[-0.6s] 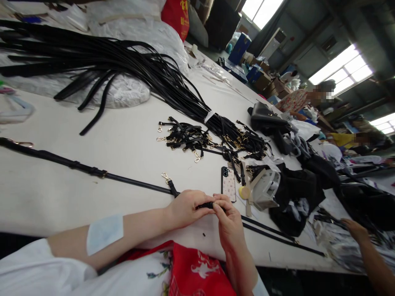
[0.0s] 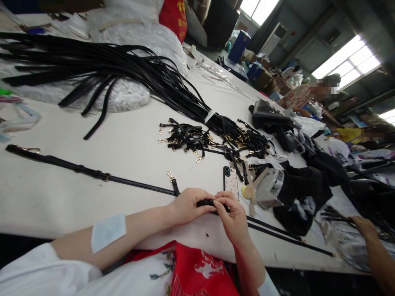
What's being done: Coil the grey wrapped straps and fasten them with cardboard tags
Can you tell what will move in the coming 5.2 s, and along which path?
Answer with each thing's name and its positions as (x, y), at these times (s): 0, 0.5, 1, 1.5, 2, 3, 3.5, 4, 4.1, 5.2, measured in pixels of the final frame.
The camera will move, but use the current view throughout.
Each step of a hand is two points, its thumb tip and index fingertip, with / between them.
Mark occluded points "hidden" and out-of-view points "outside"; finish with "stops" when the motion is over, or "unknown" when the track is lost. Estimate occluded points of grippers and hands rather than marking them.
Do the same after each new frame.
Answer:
black leather strap with gold buckle and hooks: (235, 216) (229, 218) (248, 232) (242, 240) (236, 234) (230, 228) (219, 235) (213, 221) (212, 215) (198, 198)
left hand: (215, 210)/(220, 203) (216, 202)/(204, 207) (212, 202)/(195, 215) (220, 239)/(208, 241) (193, 238)/(193, 233) (206, 231)/(204, 223) (206, 242)/(201, 233) (151, 194)/(140, 200) (133, 183)/(120, 191) unknown
right hand: (218, 204)/(215, 207) (213, 210)/(213, 207) (226, 224)/(230, 223) (224, 239)/(214, 235) (217, 224)/(216, 243) (211, 221)/(213, 237) (202, 228)/(207, 242) (203, 218)/(204, 221) (204, 214)/(203, 215) (219, 210)/(216, 209)

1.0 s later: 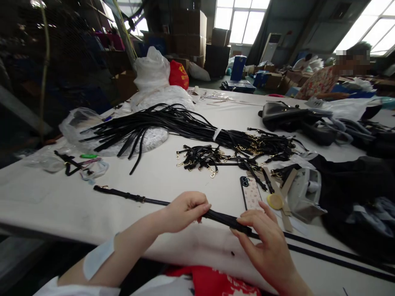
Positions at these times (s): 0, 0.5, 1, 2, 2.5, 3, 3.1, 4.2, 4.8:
black leather strap with gold buckle and hooks: (250, 233) (251, 244) (249, 242) (241, 234) (229, 242) (221, 227) (222, 223) (211, 209) (208, 210)
left hand: (213, 206)/(202, 221) (230, 245)/(223, 251) (209, 248)/(210, 244) (221, 241)/(220, 234) (222, 253)/(218, 244) (167, 206)/(161, 212) (155, 198)/(148, 206) unknown
right hand: (237, 231)/(239, 229) (239, 249)/(227, 243) (231, 234)/(236, 257) (225, 231)/(231, 249) (217, 239)/(226, 255) (219, 229)/(223, 234) (220, 225)/(222, 228) (238, 222)/(235, 221) (245, 219)/(242, 223)

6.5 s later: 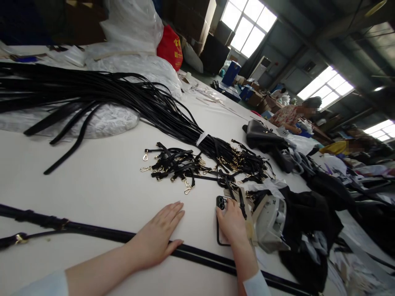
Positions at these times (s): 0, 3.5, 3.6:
left hand: (180, 239)/(185, 213) (151, 271)/(132, 279) (161, 270)/(145, 280)
right hand: (220, 208)/(227, 200) (326, 274)/(329, 278) (315, 269)/(314, 271)

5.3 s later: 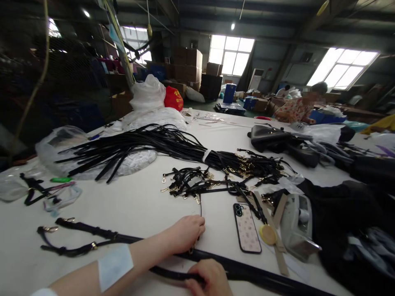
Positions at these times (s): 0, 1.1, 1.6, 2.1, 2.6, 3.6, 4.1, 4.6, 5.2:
long black leather strap with gold hook: (259, 282) (251, 287) (252, 291) (242, 284) (242, 288) outside outside stops
short black buckle strap with gold hook: (195, 238) (170, 236) (161, 242) (157, 241) (157, 240) (172, 289) (172, 286) (174, 288) (174, 289)
left hand: (196, 237)/(198, 240) (191, 219)/(188, 221) (179, 223)/(179, 218) (172, 223)/(177, 213) (170, 214)/(178, 222) (208, 285)/(216, 276) (213, 271)/(216, 273) stops
right hand: (189, 284)/(189, 282) (225, 244)/(219, 250) (229, 248)/(224, 254) (217, 255)/(214, 265) (216, 255)/(213, 265) (237, 277)/(229, 271) (253, 282)/(242, 273) (254, 281)/(244, 272) (235, 282)/(237, 277)

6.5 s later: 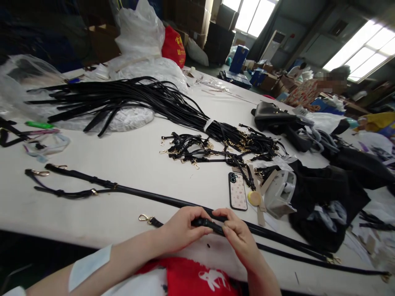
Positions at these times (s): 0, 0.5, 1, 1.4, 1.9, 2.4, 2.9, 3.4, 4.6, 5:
long black leather strap with gold hook: (256, 245) (251, 244) (255, 245) (231, 260) (226, 259) (204, 253) (210, 260) (217, 258) (213, 257) (211, 258)
short black buckle strap with gold hook: (175, 227) (177, 225) (179, 224) (185, 220) (185, 218) (186, 222) (180, 221) (190, 209) (191, 213) (185, 217)
left hand: (209, 231)/(212, 226) (215, 239)/(220, 232) (212, 230)/(209, 224) (214, 227)/(214, 223) (206, 226)/(208, 222) (215, 226)/(201, 228) (211, 225)/(194, 228) (188, 226)/(195, 202) (183, 221)/(192, 209) (198, 229)/(204, 220)
right hand: (224, 226)/(225, 243) (219, 225)/(214, 239) (224, 222)/(222, 230) (229, 224)/(224, 225) (220, 228)/(220, 225) (210, 229)/(207, 226) (208, 225)/(206, 226) (218, 219)/(221, 214) (231, 237)/(228, 236) (207, 227)/(205, 236)

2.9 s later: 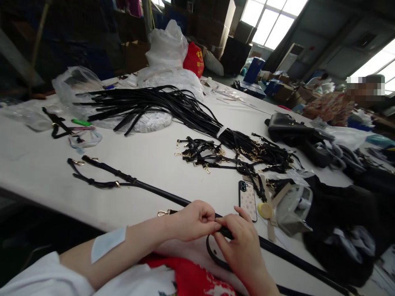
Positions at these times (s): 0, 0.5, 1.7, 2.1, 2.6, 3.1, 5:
long black leather strap with gold hook: (219, 262) (226, 261) (223, 259) (221, 261) (220, 261) (221, 261) (203, 214)
short black buckle strap with gold hook: (193, 220) (202, 210) (202, 214) (196, 217) (188, 214) (191, 216) (93, 172)
left hand: (222, 228)/(205, 228) (201, 225)/(208, 203) (195, 221)/(204, 211) (209, 231)/(215, 223) (199, 229)/(200, 220) (208, 229)/(206, 221) (118, 165)/(121, 162)
right hand: (218, 228)/(217, 229) (229, 223)/(231, 220) (242, 243)/(238, 242) (217, 230)/(214, 238) (214, 229)/(213, 241) (214, 226)/(215, 242) (227, 226)/(225, 219)

